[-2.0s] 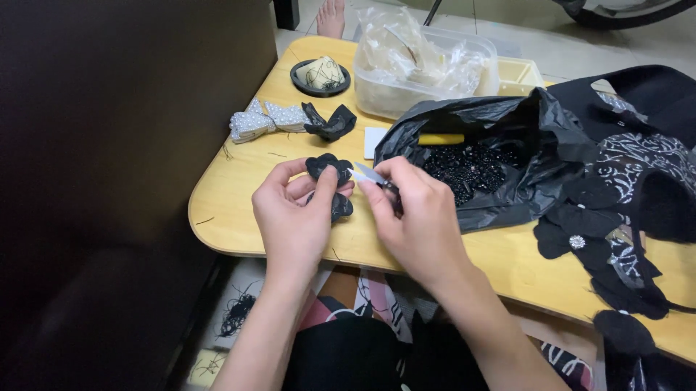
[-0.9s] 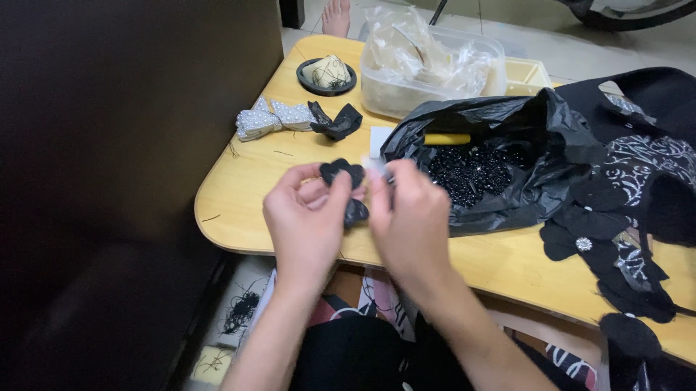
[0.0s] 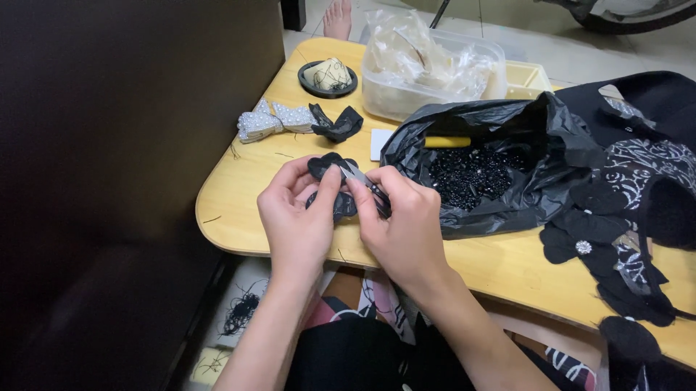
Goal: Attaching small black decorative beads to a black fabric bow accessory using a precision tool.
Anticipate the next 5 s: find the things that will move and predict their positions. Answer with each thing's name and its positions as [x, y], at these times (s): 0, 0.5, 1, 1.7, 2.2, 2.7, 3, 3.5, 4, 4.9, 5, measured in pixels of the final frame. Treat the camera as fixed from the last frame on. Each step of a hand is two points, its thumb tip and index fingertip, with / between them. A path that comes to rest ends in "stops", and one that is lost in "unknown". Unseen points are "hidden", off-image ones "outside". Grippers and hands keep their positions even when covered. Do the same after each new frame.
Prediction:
black fabric bow with rhinestone band: [337, 185] [338, 186] [341, 187] [337, 186] [341, 187] [337, 185] [341, 186] [344, 188] [348, 196] [349, 199] [351, 202]
metal thread snips with black handles: [370, 187] [369, 187] [375, 188] [431, 190] [475, 192] stops
left hand: [334, 169]/[326, 160] [336, 171]/[328, 165] [341, 171]/[331, 165] [333, 170]/[327, 166] [345, 175]/[336, 165] [334, 170]/[325, 163] [340, 171]/[331, 164] [341, 170]/[332, 162] [337, 167]/[343, 165] [345, 175]/[337, 175] [352, 178]/[343, 180]
right hand: [351, 181]/[357, 191] [348, 180]/[361, 188] [354, 183]/[366, 189] [396, 165]/[398, 159] [360, 170]/[361, 179] [401, 151]/[402, 163] [357, 184]/[358, 195] [386, 177]/[383, 184] [367, 173]/[365, 175] [354, 169]/[351, 167] [354, 168]/[350, 164]

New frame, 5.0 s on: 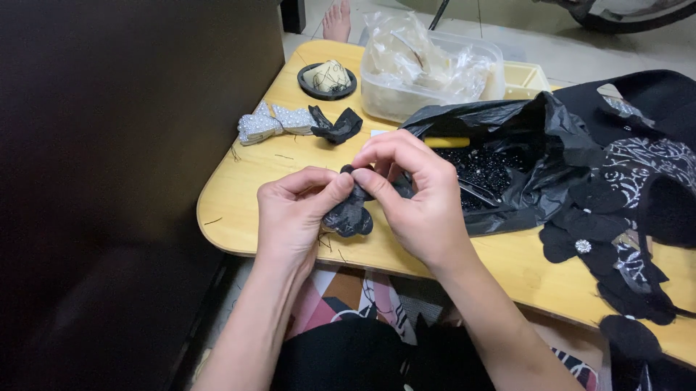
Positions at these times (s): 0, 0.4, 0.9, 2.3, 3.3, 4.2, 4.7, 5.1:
black fabric bow with rhinestone band: [351, 201] [348, 189] [333, 175] [346, 174] [354, 164] [339, 174] [345, 181] [337, 177]
left hand: [352, 177]/[343, 180] [341, 168]/[337, 173] [312, 157]/[312, 165] [342, 163]/[335, 174] [342, 167]/[329, 177] [337, 160]/[340, 182] [343, 165]/[345, 187] [335, 164]/[337, 185]
right hand: [354, 167]/[349, 164] [358, 168]/[357, 176] [345, 178]/[344, 194] [357, 179]/[354, 175] [362, 175]/[383, 145] [354, 183]/[358, 157] [357, 172]/[359, 180] [371, 170]/[373, 168]

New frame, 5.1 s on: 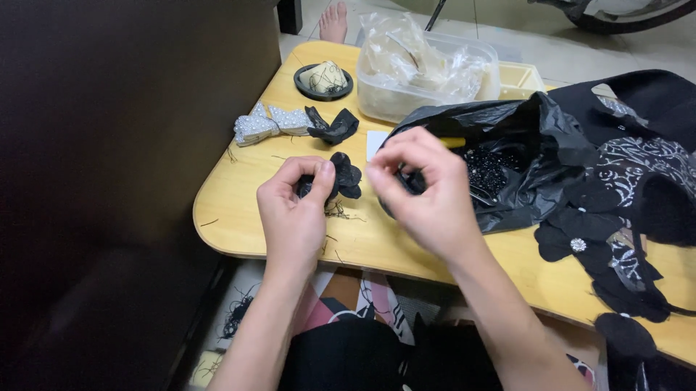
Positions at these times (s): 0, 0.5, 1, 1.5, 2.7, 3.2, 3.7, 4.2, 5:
black fabric bow with rhinestone band: [335, 178] [343, 183] [341, 183] [345, 189] [342, 178] [350, 184] [344, 181] [402, 163] [444, 148]
left hand: [332, 165]/[334, 186] [343, 166]/[344, 189] [338, 167]/[340, 189] [345, 172]/[346, 193] [340, 170]/[319, 154] [346, 172]/[325, 158] [340, 166]/[323, 158] [401, 149]/[378, 130] [438, 135]/[413, 124]
right hand: [368, 171]/[371, 169] [354, 183]/[356, 190] [355, 180]/[355, 179] [347, 177]/[359, 190] [366, 168]/[371, 151] [367, 162]/[369, 179] [391, 148]/[391, 156] [416, 163]/[413, 166] [499, 163]/[499, 153]

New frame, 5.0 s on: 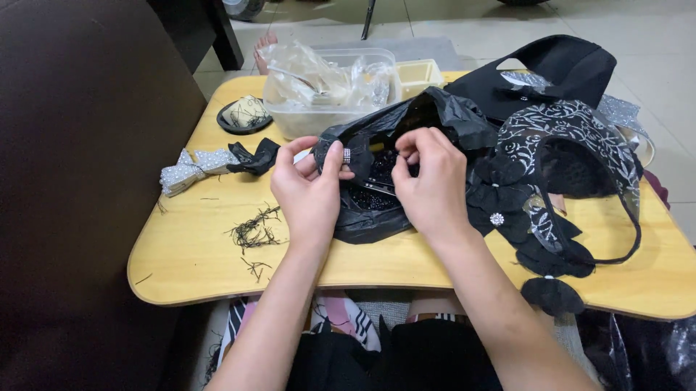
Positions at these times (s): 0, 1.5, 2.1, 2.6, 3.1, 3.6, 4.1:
black fabric bow with rhinestone band: [347, 156] [352, 158] [353, 161] [331, 163] [281, 191] [282, 190] [265, 185]
left hand: [335, 146]/[314, 140] [337, 148]/[305, 137] [333, 151]/[312, 141] [311, 150]/[292, 140] [275, 181]/[249, 167] [274, 186]/[259, 167] [253, 181]/[236, 173]
right hand: [402, 160]/[396, 151] [372, 160]/[365, 160] [377, 153]/[374, 154] [367, 150]/[357, 146] [277, 177]/[281, 188] [301, 183]/[297, 193] [302, 165]/[299, 183]

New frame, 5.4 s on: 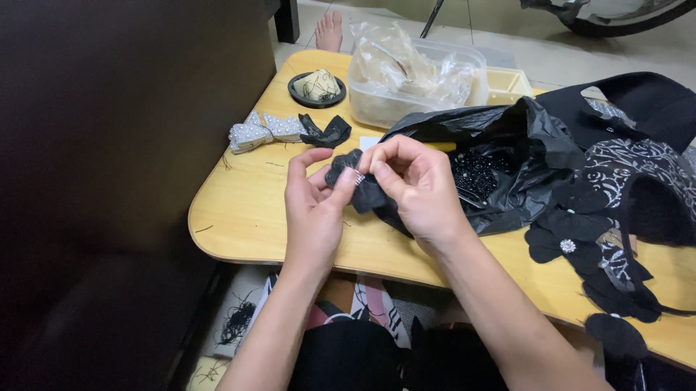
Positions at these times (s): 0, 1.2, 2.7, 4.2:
black fabric bow with rhinestone band: [358, 179] [352, 177] [369, 174] [367, 163]
left hand: [346, 171]/[325, 154] [344, 171]/[315, 159] [367, 185]/[336, 156] [351, 171]/[332, 154]

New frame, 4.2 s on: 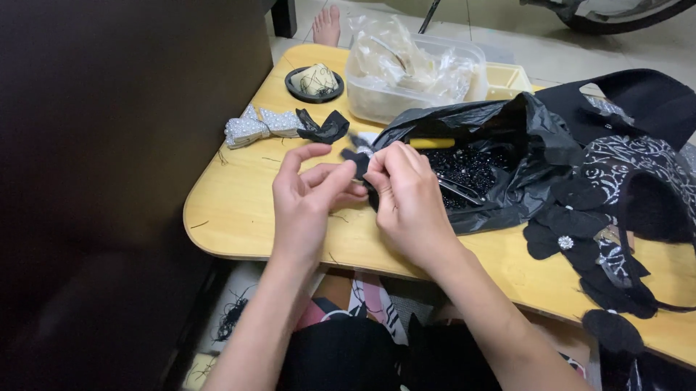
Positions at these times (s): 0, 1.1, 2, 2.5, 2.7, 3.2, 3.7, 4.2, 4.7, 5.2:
black fabric bow with rhinestone band: [363, 159] [311, 153] [338, 161] [331, 152] [325, 152] [328, 152] [326, 151] stops
metal thread snips with black handles: [456, 189] [456, 189] [437, 153] [391, 182] [380, 195] [363, 190] [360, 186] stops
left hand: [347, 166]/[328, 149] [310, 176]/[314, 134] [343, 180]/[339, 144] [335, 176]/[324, 137] [334, 175]/[316, 135] [338, 177]/[315, 135] [337, 177]/[313, 137] [339, 177]/[314, 137] [339, 176]/[312, 137] [329, 174]/[305, 136]
right hand: [365, 166]/[374, 179] [446, 161]/[444, 160] [425, 147]/[422, 157] [365, 178]/[374, 192] [358, 187]/[365, 211] [347, 173]/[346, 205] [342, 169]/[338, 199] [344, 171]/[339, 196] [349, 170]/[339, 193] [344, 174]/[340, 192]

